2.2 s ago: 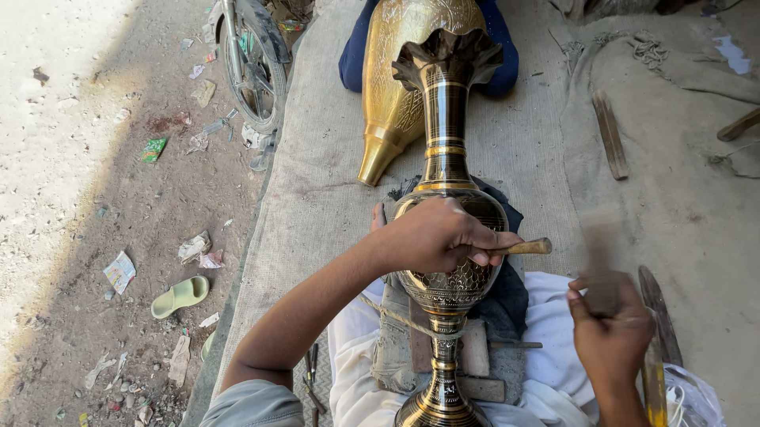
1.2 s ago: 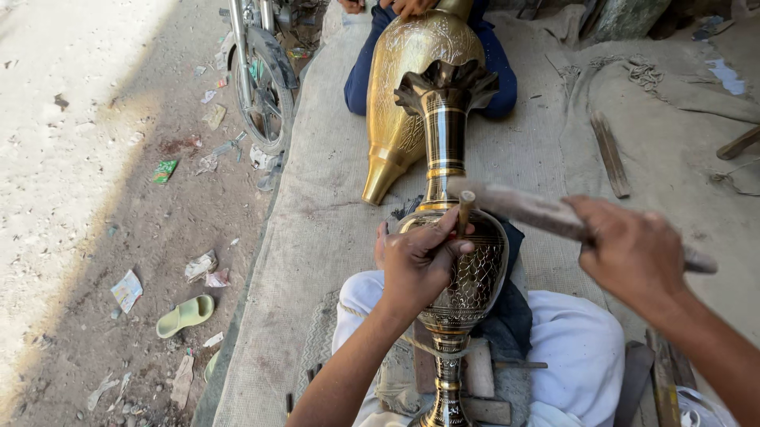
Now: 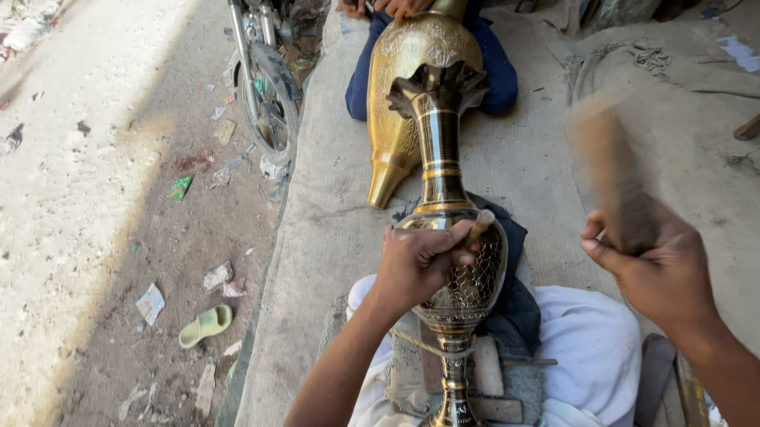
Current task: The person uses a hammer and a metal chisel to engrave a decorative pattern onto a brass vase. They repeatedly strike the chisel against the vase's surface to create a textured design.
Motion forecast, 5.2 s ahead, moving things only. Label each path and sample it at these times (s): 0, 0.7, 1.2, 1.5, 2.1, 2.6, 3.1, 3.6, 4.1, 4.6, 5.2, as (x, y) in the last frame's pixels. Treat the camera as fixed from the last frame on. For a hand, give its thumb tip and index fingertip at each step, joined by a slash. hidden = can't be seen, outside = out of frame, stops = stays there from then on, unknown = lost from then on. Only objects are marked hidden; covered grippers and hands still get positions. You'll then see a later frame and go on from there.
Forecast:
flat wooden mallet stick: (615, 184) (640, 218) (583, 160) (585, 82) (611, 188) (585, 213) (573, 146) (542, 99) (561, 142) (596, 185) (603, 158)
small metal chisel: (475, 232) (503, 234) (463, 219) (447, 209) (495, 213) (501, 222) (477, 212) (434, 207) (451, 194) (473, 189) (486, 198)
left hand: (469, 251)/(480, 226) (472, 248)/(508, 225) (448, 245)/(461, 211) (456, 230)/(444, 199) (474, 234)/(497, 204) (469, 238)/(495, 215) (454, 238)/(472, 201) (447, 224)/(431, 195) (453, 216)/(447, 190) (473, 218)/(480, 193) (474, 230)/(494, 195)
right hand: (589, 243)/(600, 214) (598, 252)/(612, 228) (619, 213)/(592, 183) (590, 178)/(590, 159) (626, 241)/(623, 209) (618, 236)/(619, 203) (596, 180)/(578, 150) (614, 120)/(574, 87) (602, 158)/(587, 128) (652, 221)/(643, 187) (602, 205)/(600, 175)

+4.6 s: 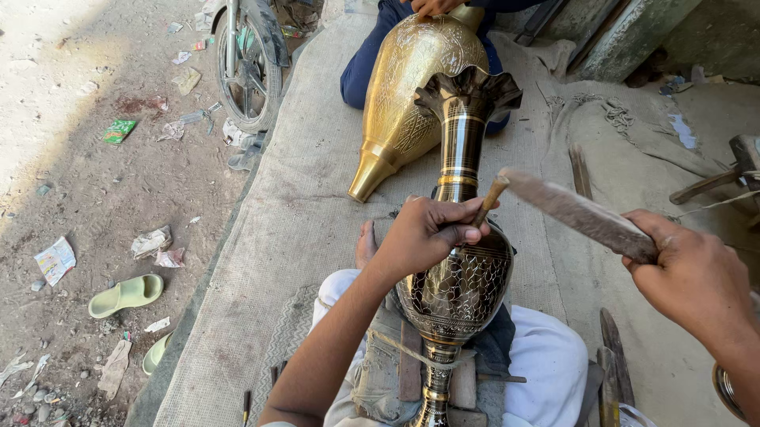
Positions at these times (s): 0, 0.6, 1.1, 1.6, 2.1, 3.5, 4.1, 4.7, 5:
flat wooden mallet stick: (588, 221) (609, 198) (636, 119) (560, 134) (546, 106) (684, 139) (617, 121) (562, 137) (510, 153)
small metal chisel: (488, 203) (502, 214) (479, 208) (453, 219) (438, 208) (476, 206) (482, 202) (450, 211) (428, 227)
left hand: (482, 232)/(495, 208) (483, 244)/(511, 213) (461, 230)/(478, 203) (447, 243)/(449, 212) (451, 226)/(438, 197) (475, 233)/(487, 205) (474, 224)/(492, 205) (449, 234)/(452, 206) (442, 239)/(432, 214)
right hand: (633, 263)/(629, 230) (598, 241)/(604, 213) (599, 210)/(603, 184) (601, 179)/(563, 138) (611, 149)/(584, 112) (626, 215)/(638, 175) (604, 194)/(604, 153) (594, 182)/(564, 148) (596, 166)/(552, 142)

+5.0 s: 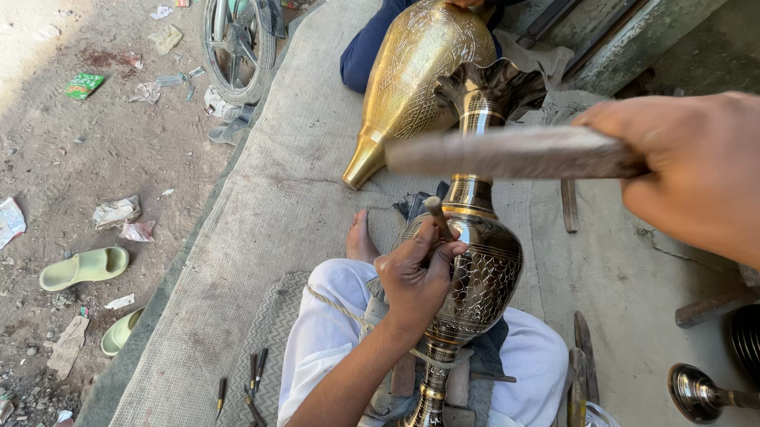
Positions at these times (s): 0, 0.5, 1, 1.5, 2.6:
flat wooden mallet stick: (534, 154) (685, 154) (628, 278) (583, 382) (544, 318)
small metal chisel: (441, 223) (509, 212) (356, 243) (248, 265) (477, 153)
left hand: (453, 236)/(447, 210) (492, 239)/(517, 216) (379, 203)/(376, 172) (267, 273)/(257, 253) (463, 182)/(477, 159)
right hand: (622, 176)/(580, 148) (658, 222)/(670, 174) (596, 323)/(606, 297) (545, 378)/(560, 366) (509, 332)/(526, 317)

